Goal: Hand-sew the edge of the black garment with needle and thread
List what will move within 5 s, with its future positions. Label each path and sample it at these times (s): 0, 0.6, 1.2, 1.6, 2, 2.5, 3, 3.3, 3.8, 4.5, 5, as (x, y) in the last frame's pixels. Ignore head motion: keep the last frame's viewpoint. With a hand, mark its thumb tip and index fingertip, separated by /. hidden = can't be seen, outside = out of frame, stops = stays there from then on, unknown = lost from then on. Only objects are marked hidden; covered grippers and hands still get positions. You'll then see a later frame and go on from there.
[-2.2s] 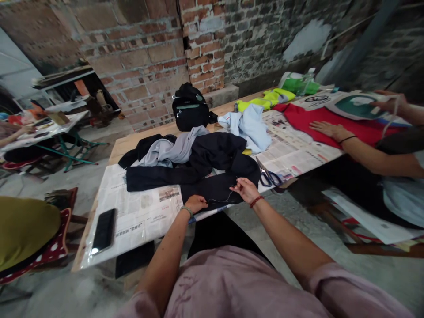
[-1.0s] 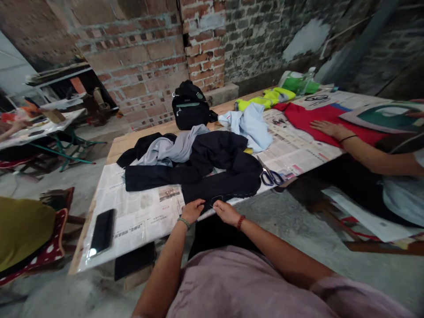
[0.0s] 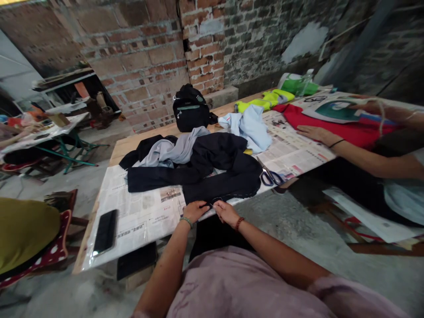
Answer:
needle with white thread: (213, 204) (213, 205) (209, 206) (209, 205) (212, 206) (216, 201) (209, 196) (210, 199) (210, 200) (210, 203) (213, 196)
right hand: (214, 206)/(214, 210) (214, 208)/(213, 208) (211, 209)/(210, 213) (211, 207)/(210, 211) (213, 209)/(213, 213) (225, 198)/(222, 197) (209, 192)/(210, 196) (210, 200)/(207, 199) (211, 197)/(208, 197) (211, 202)/(209, 201) (213, 189)/(215, 188)

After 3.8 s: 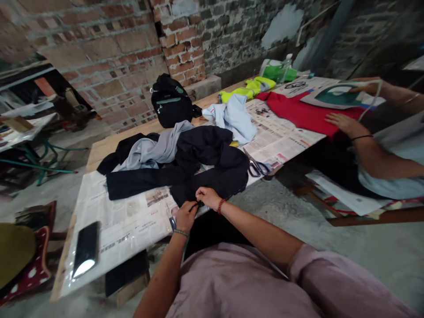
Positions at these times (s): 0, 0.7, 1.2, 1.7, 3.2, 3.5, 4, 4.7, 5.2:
needle with white thread: (198, 201) (198, 204) (200, 197) (195, 199) (217, 192) (215, 194) (205, 195) (205, 199) (205, 200)
left hand: (196, 206)/(199, 203) (195, 208)/(199, 205) (197, 212)/(200, 209) (198, 213)/(199, 209) (188, 214)/(193, 211) (190, 218)/(190, 211) (187, 213)/(186, 203) (192, 216)/(187, 200) (200, 213)/(199, 208)
right hand: (199, 197)/(196, 198) (199, 202)/(197, 202) (200, 189)/(201, 187) (190, 192)/(189, 193) (225, 196)/(221, 198) (224, 198)/(220, 200) (210, 205)/(203, 199) (204, 205)/(205, 206) (204, 205)/(205, 206)

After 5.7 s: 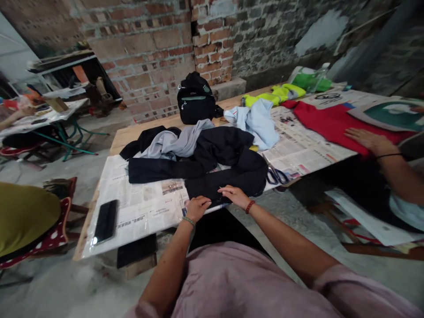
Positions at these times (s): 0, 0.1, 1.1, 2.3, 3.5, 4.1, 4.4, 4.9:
needle with white thread: (219, 193) (219, 193) (215, 196) stops
right hand: (223, 192)/(218, 193) (224, 191)/(217, 189) (218, 197)/(214, 201) (216, 199)/(211, 199) (211, 199)/(211, 201) (210, 196)/(213, 198) (211, 197)/(213, 198) (213, 191)/(211, 194)

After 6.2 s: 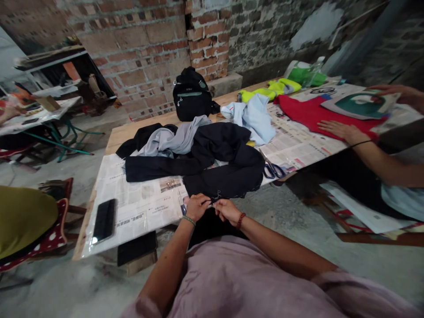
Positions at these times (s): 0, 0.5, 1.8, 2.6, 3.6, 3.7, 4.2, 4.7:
needle with white thread: (213, 201) (214, 202) (227, 184) (245, 172) (237, 181) (236, 182) (242, 181) (250, 179)
right hand: (213, 205)/(215, 208) (212, 205)/(215, 209) (232, 182)/(233, 184) (257, 165)/(259, 166) (246, 173)/(246, 174) (242, 174)/(245, 176) (249, 172)/(248, 172) (273, 162)/(274, 165)

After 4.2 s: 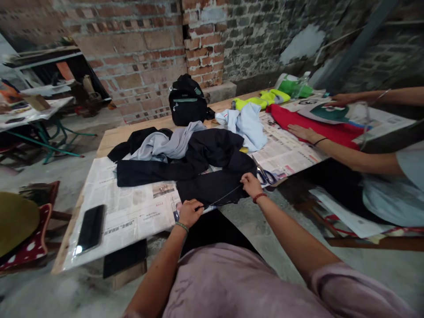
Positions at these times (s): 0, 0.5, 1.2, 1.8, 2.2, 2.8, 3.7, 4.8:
needle with white thread: (235, 187) (243, 186) (206, 210) (206, 205) (206, 206) (205, 212) (202, 207) (200, 206)
left hand: (203, 208)/(205, 208) (200, 208)/(203, 201) (199, 206)/(201, 204) (190, 200)/(193, 193) (195, 208)/(194, 197) (198, 206)/(199, 204) stops
right hand: (242, 178)/(242, 179) (265, 170)/(266, 172) (205, 214)/(206, 217) (207, 209)/(207, 211) (207, 209)/(208, 211) (206, 217)/(207, 219) (204, 210)/(204, 214) (201, 207)/(200, 210)

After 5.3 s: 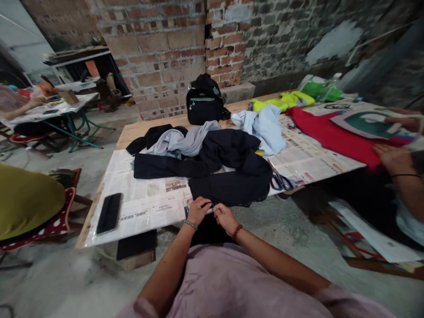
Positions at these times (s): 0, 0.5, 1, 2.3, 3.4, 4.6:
needle with white thread: (213, 206) (212, 201) (211, 202) (213, 201) (214, 202) (225, 184)
right hand: (214, 208)/(214, 212) (227, 196)/(224, 196) (211, 200)/(210, 202) (212, 200)/(213, 199) (214, 198)/(215, 196) (229, 170)/(226, 169)

